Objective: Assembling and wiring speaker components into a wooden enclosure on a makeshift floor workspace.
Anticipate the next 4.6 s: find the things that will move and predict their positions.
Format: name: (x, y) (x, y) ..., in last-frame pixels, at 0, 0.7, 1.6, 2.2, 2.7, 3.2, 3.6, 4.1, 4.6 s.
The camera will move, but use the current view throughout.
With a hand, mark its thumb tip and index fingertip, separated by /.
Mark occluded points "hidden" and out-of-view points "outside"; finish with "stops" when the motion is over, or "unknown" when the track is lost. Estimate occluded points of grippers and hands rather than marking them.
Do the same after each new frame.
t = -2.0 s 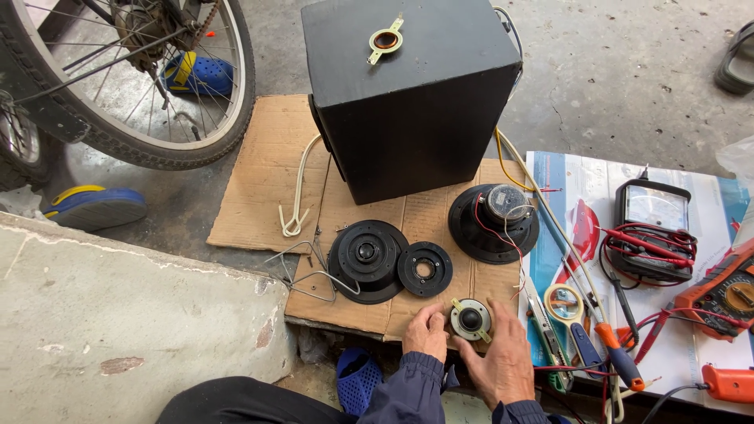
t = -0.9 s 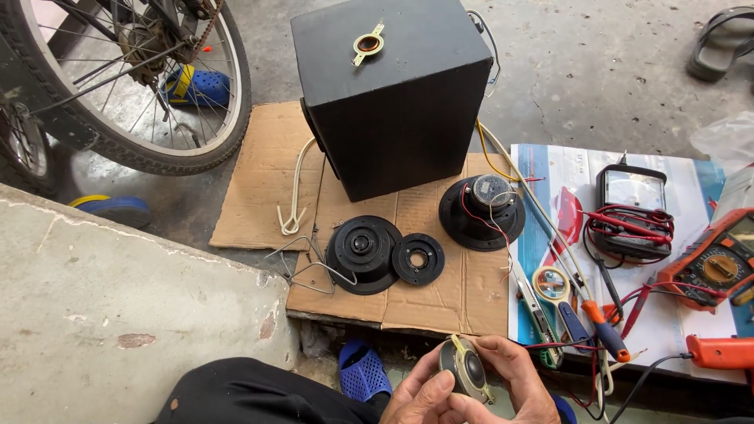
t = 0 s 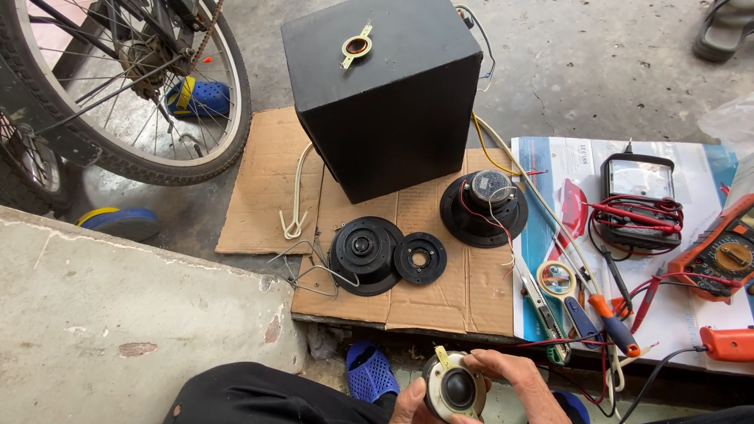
black dome diaphragm with yellowish tabs: (457, 387) (453, 391) (472, 392) (471, 380) stops
left hand: (420, 380)/(458, 359) (417, 372)/(446, 363) (442, 377)/(472, 362) (439, 370)/(467, 359) (443, 369)/(462, 358) (447, 372)/(460, 357) stops
right hand: (462, 423)/(467, 357) (485, 380)/(494, 343) (489, 377)/(490, 347) (470, 406)/(487, 352) (471, 406)/(487, 350) (475, 406)/(489, 348) stops

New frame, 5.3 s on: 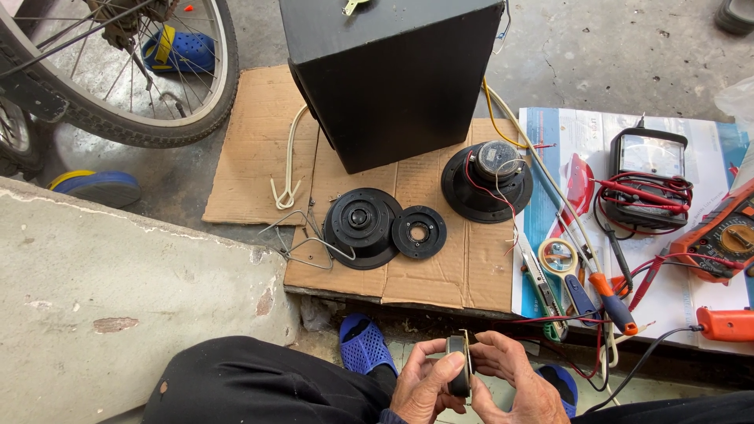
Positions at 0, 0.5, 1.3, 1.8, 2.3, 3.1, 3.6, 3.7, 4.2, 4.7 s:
round metal tweeter magnet: (457, 366) (456, 361) (449, 354) (448, 355) (448, 354) (446, 356) (447, 357) (447, 356) (448, 357) (467, 378)
black dome diaphragm with yellowish tabs: (469, 365) (465, 361) (453, 354) (453, 354) (451, 354) (447, 356) (447, 356) (448, 357) (450, 359) (476, 383)
left hand: (450, 358)/(451, 348) (431, 346)/(463, 342) (421, 358)/(452, 329) (418, 360)/(451, 328) (417, 360)/(451, 329) (415, 359)/(451, 330) (416, 359)/(451, 330) (416, 358)/(450, 329) (417, 355)/(450, 331) (445, 368)/(475, 351)
right hand: (476, 392)/(487, 338) (482, 380)/(488, 345) (475, 394)/(480, 377) (473, 395)/(480, 380) (473, 396)/(476, 385) (467, 396)/(477, 391) (467, 397)/(478, 391) (467, 397)/(478, 391) (475, 392)/(484, 383) (503, 380)/(507, 344)

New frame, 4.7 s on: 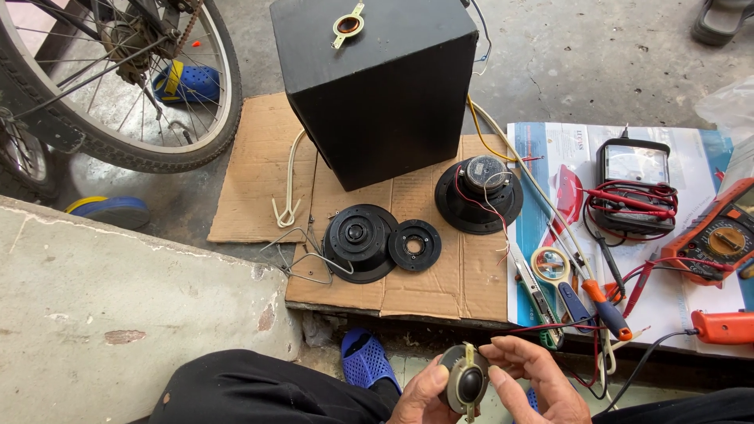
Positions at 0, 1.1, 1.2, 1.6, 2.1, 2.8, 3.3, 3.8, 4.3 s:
round metal tweeter magnet: (462, 378) (468, 382) (468, 382) (467, 382) (457, 372) (450, 360) stops
black dome diaphragm with yellowish tabs: (470, 383) (478, 385) (478, 385) (477, 385) (466, 372) (457, 357) stops
left hand: (439, 369)/(469, 352) (459, 381)/(468, 358) (459, 382)/(467, 358) (459, 382)/(464, 359) (434, 359)/(463, 351) (426, 365)/(455, 335) stops
right hand: (496, 379)/(499, 344) (493, 372)/(492, 360) (495, 371)/(492, 360) (495, 368)/(492, 358) (491, 382)/(495, 353) (482, 397)/(490, 383) stops

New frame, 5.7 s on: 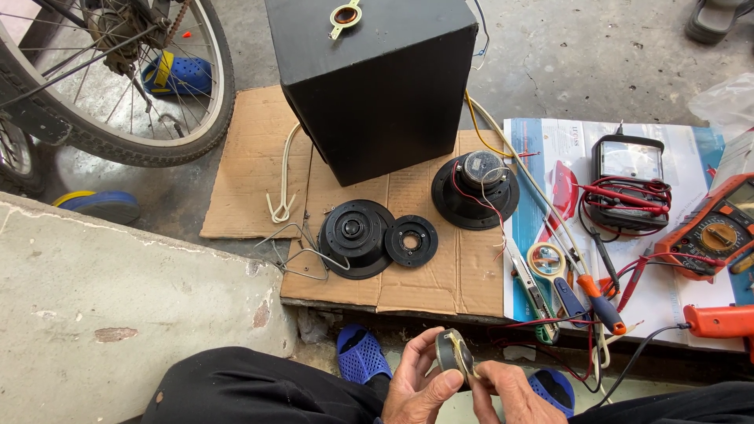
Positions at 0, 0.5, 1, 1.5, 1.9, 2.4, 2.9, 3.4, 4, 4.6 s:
round metal tweeter magnet: (451, 359) (450, 358) (443, 349) (426, 340) (426, 341) (428, 342) (424, 341) (424, 343) stops
black dome diaphragm with yellowish tabs: (464, 359) (464, 358) (471, 396) (467, 348) (473, 347) (485, 349) (484, 347) (485, 345) (495, 344) (501, 344)
left hand: (453, 378)/(443, 332) (453, 379)/(439, 333) (431, 358)/(435, 327) (398, 348)/(425, 327) (397, 347)/(426, 327) (402, 349)/(427, 328) (396, 345)/(426, 329) (389, 340)/(429, 329) (382, 342)/(415, 330) (377, 337)/(421, 325)
right hand: (476, 391)/(479, 373) (478, 401)/(478, 375) (511, 370)/(521, 360) (508, 340)/(478, 337) (500, 333)/(477, 321) (516, 334)/(496, 322) (519, 337)/(499, 324) (521, 337)/(502, 323) (528, 338)/(512, 327) (537, 341)/(519, 326)

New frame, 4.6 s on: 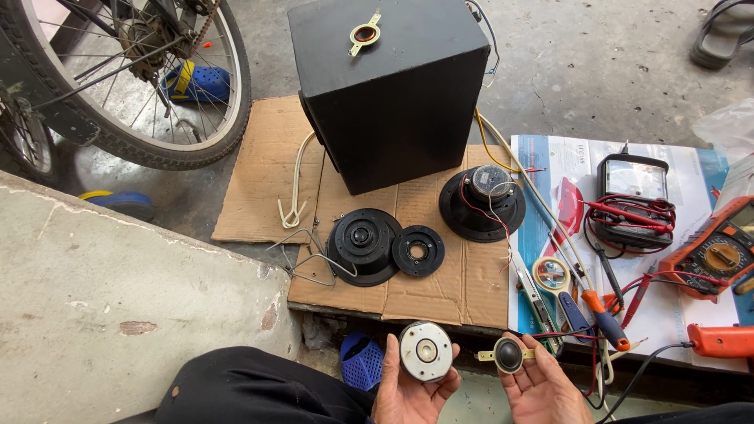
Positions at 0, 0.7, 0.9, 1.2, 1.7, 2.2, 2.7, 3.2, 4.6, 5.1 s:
round metal tweeter magnet: (425, 351) (448, 318) (457, 306) (466, 295) (458, 294) (461, 296) (464, 301) (465, 300) (468, 290) (468, 290)
black dome diaphragm with yellowish tabs: (508, 355) (539, 349) (543, 352) (538, 358) (543, 353) (538, 350) (529, 355) (525, 354) (517, 342) (507, 344)
left hand: (385, 343)/(429, 333) (413, 309)/(452, 312) (426, 293)/(459, 301) (442, 280)/(460, 289) (438, 287)/(442, 295) (436, 295)/(444, 302) (446, 304)/(446, 307) (451, 308)/(452, 312) (473, 336)/(478, 328) (470, 336)/(472, 326)
right hand: (544, 352)/(526, 337) (582, 353)/(567, 336) (588, 354)/(572, 339) (582, 361)/(566, 344) (590, 356)/(572, 341) (585, 354)/(568, 339) (570, 352)/(551, 337) (567, 349)/(548, 333) (557, 345)/(540, 332) (546, 347)/(525, 335)

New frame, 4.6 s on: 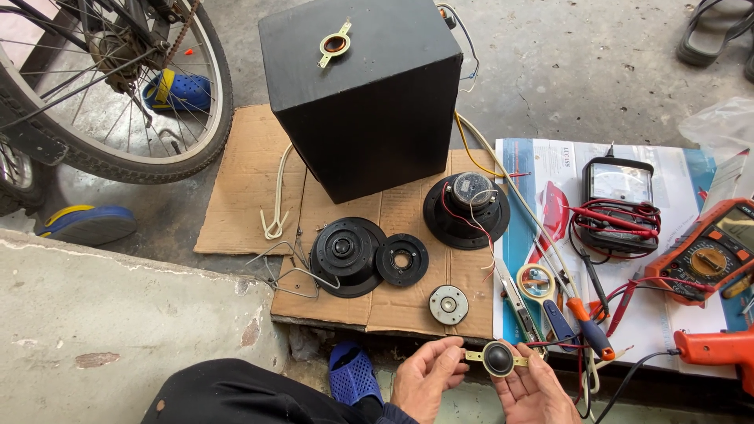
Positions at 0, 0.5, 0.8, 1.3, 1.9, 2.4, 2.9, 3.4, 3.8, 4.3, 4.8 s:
black dome diaphragm with yellowish tabs: (497, 358) (487, 360) (480, 356) (484, 356) (483, 352) (478, 352) (472, 356) (468, 358) (465, 360) stops
left hand: (452, 353)/(459, 343) (450, 353)/(453, 341) (444, 348)/(445, 334) (444, 349)/(447, 333) (450, 351)/(452, 334) (449, 349)/(451, 334) (444, 345)/(447, 323) (442, 344)/(452, 327) (442, 344)/(453, 325) (445, 349)/(444, 319) (448, 354)/(443, 324)
right hand: (537, 361)/(522, 346) (526, 364)/(506, 349) (519, 361)/(502, 352) (520, 363)/(510, 354) (523, 364)/(516, 352) (519, 366)/(512, 352) (500, 384)/(498, 367) (488, 393)/(477, 361) (479, 391)/(486, 369) (492, 381)/(489, 356) (492, 381)/(488, 357)

